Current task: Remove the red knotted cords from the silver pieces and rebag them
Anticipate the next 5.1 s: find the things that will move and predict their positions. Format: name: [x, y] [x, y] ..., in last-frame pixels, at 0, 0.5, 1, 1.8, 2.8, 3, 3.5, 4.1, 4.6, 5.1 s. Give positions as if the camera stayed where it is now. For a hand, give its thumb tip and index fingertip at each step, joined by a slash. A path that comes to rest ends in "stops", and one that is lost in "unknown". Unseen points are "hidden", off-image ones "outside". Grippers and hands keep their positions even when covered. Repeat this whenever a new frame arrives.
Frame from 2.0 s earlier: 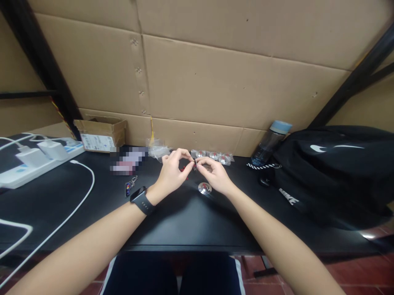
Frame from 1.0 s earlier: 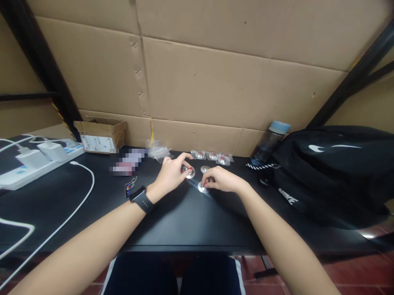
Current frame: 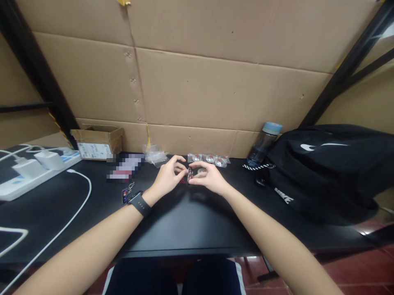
silver disc with red cord: [189, 173] [190, 173] [194, 171] [204, 165] [206, 163] [209, 162] [208, 174] [212, 188] [207, 188] [204, 188]
silver disc with red cord: [191, 173] [192, 173] [195, 171] [205, 165] [208, 163] [211, 162] [210, 174] [213, 188] [208, 187] [205, 188]
small clear plastic bag: hidden hidden hidden hidden [184, 158] [199, 175] [204, 187] [201, 188] [201, 187] [203, 190]
left hand: [187, 171]/[185, 163] [187, 171]/[186, 164] [176, 171]/[175, 171] [174, 175]/[173, 171] [181, 167]/[185, 164] [194, 184]/[200, 179] [200, 206]/[207, 199] [201, 210]/[210, 201] [201, 210]/[211, 201] [200, 205]/[208, 205]
right hand: [190, 183]/[190, 167] [191, 175]/[188, 166] [192, 182]/[192, 166] [202, 174]/[202, 162] [204, 172]/[204, 159] [207, 170]/[206, 158] [208, 185]/[204, 174] [215, 201]/[211, 187] [212, 194]/[205, 182] [206, 194]/[196, 179]

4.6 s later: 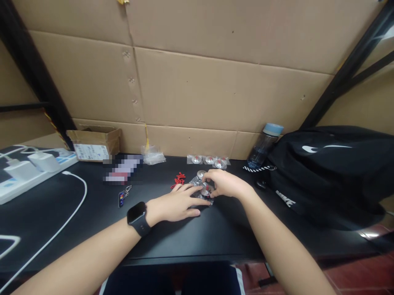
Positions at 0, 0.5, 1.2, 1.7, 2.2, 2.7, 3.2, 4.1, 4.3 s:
silver disc with red cord: [206, 190] [203, 191] [201, 186] [200, 185] [197, 187] [197, 187] [198, 188] [197, 181] [196, 178]
silver disc with red cord: [207, 190] [204, 191] [202, 186] [202, 186] [198, 187] [198, 187] [199, 188] [198, 181] [197, 178]
small clear plastic bag: [201, 189] [202, 193] [200, 193] [201, 191] [198, 187] [198, 188] [199, 189] [197, 181] [196, 178]
left hand: [200, 213]/[210, 205] [199, 209]/[207, 208] [192, 198]/[195, 198] [196, 197]/[195, 190] [190, 190]/[188, 192] [191, 186]/[194, 179] [196, 197]/[200, 178] [188, 186]/[192, 174] [187, 182]/[190, 171]
right hand: [212, 197]/[204, 184] [205, 197]/[196, 182] [199, 191]/[194, 177] [208, 192]/[206, 185] [206, 189]/[206, 189] [203, 186]/[198, 181] [208, 192]/[196, 183] [199, 185]/[198, 176] [201, 181]/[199, 173]

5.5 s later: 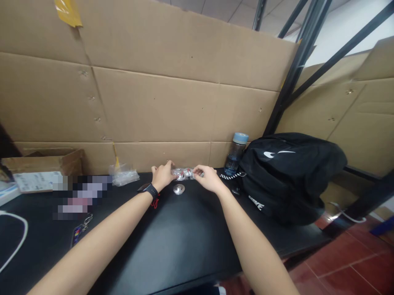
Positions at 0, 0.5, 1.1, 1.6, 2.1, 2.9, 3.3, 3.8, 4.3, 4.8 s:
shiny silver disc: [179, 188] [179, 188] [182, 190] [182, 190] [184, 187] [179, 182] [158, 186] [156, 187] [158, 186] [157, 191]
red knotted cord: hidden hidden hidden hidden [135, 209] [148, 187] [150, 187] [150, 189] [154, 189] [156, 194]
left hand: [178, 176]/[174, 167] [144, 189]/[149, 185] [138, 201]/[152, 206] [143, 203]/[146, 202] [141, 198]/[135, 201] [151, 186]/[152, 185] [154, 184]/[156, 186] [155, 186]/[158, 186] [156, 187]/[158, 187] [163, 195]/[165, 187]
right hand: [195, 176]/[193, 174] [178, 194]/[175, 185] [179, 197]/[178, 190] [180, 196]/[179, 190] [181, 195]/[179, 188] [175, 190]/[176, 181] [158, 196]/[163, 181] [155, 198]/[161, 179] [165, 183]/[161, 190] [164, 188]/[164, 192]

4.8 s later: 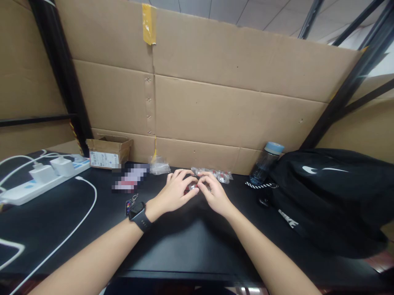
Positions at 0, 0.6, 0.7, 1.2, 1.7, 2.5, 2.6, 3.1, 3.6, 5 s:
shiny silver disc: [194, 185] [200, 207] stops
shiny silver disc: [209, 193] [209, 193] [209, 193] [209, 192] [209, 189] [204, 184] [202, 182] [196, 183] stops
red knotted cord: [197, 187] [203, 205] stops
red knotted cord: hidden hidden hidden [190, 200] [193, 202] [193, 184] [193, 183] [193, 182] [194, 181] [198, 186]
left hand: [198, 190]/[199, 183] [184, 193]/[189, 193] [186, 195]/[190, 195] [190, 198]/[189, 200] [192, 200]/[190, 202] [193, 184]/[192, 186] [193, 183]/[193, 185] [194, 183]/[195, 184] [192, 182]/[193, 182] [198, 189]/[198, 186]
right hand: [200, 184]/[198, 187] [204, 201]/[204, 203] [205, 204]/[204, 205] [207, 197]/[203, 189] [208, 194]/[205, 188] [202, 191]/[201, 182] [200, 190]/[200, 179] [196, 190]/[198, 181] [195, 190]/[200, 183] [198, 187]/[198, 189]

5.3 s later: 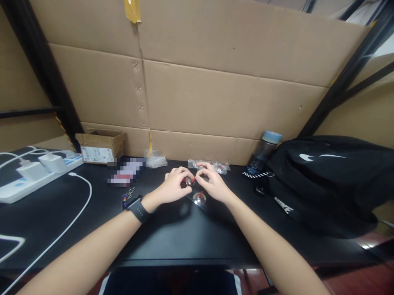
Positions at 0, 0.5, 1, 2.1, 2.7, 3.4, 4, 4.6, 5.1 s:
shiny silver disc: [189, 180] [186, 186] [187, 198] [187, 198] [187, 198] [187, 198] [188, 197] [190, 198] [187, 182]
red knotted cord: [193, 180] [190, 185] [188, 197] [188, 197] [188, 197] [188, 197] hidden hidden hidden
small clear plastic bag: hidden hidden hidden [158, 153] [166, 161] [177, 153] [194, 180] stops
left hand: [189, 187]/[194, 181] [191, 188]/[190, 189] [182, 177]/[177, 180] [163, 167]/[164, 157] [167, 167]/[169, 164] [169, 163]/[175, 154] [192, 202]/[189, 197] [190, 195]/[188, 199] [186, 193]/[184, 196]
right hand: [197, 177]/[197, 180] [196, 182]/[197, 184] [199, 198]/[198, 192] [199, 196]/[198, 192] [199, 197]/[198, 192] [200, 200]/[197, 196] [202, 197]/[200, 198] [206, 195]/[204, 199] [207, 194]/[206, 198]

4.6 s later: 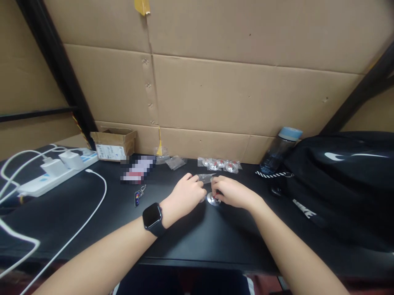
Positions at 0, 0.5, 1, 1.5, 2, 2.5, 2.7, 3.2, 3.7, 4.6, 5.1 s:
shiny silver disc: [213, 198] [215, 199] [220, 166] [210, 171] [208, 173] [206, 173] [207, 172] [227, 164] [214, 177] [209, 192] [216, 184]
shiny silver disc: [202, 197] [199, 181] [196, 163] [205, 172] [205, 173] [205, 173] [206, 172] [226, 164] [212, 177] [208, 192] [215, 184]
red knotted cord: hidden hidden hidden hidden hidden hidden [212, 176] [231, 165] [218, 175] [212, 190] [219, 186]
red knotted cord: hidden hidden [194, 164] hidden hidden hidden hidden [222, 166] [208, 180] [202, 199] [210, 190]
small clear plastic bag: [206, 178] [206, 178] [206, 178] [206, 178] hidden hidden hidden [206, 179] [201, 174] [197, 182] [203, 184]
left hand: [202, 194]/[199, 198] [198, 192]/[196, 195] [192, 162]/[193, 167] [202, 170]/[203, 173] [202, 171]/[202, 174] [203, 171]/[203, 174] [203, 172]/[203, 174] [198, 184]/[201, 181] [195, 175]/[200, 172] [194, 185]/[197, 180] [193, 194]/[206, 197]
right hand: [218, 195]/[217, 199] [219, 194]/[218, 198] [226, 166]/[223, 171] [214, 170]/[212, 173] [210, 172]/[210, 174] [209, 175]/[206, 165] [206, 181]/[206, 165] [224, 167]/[226, 160] [214, 186]/[210, 172] [207, 203]/[199, 191] [212, 199]/[208, 182]

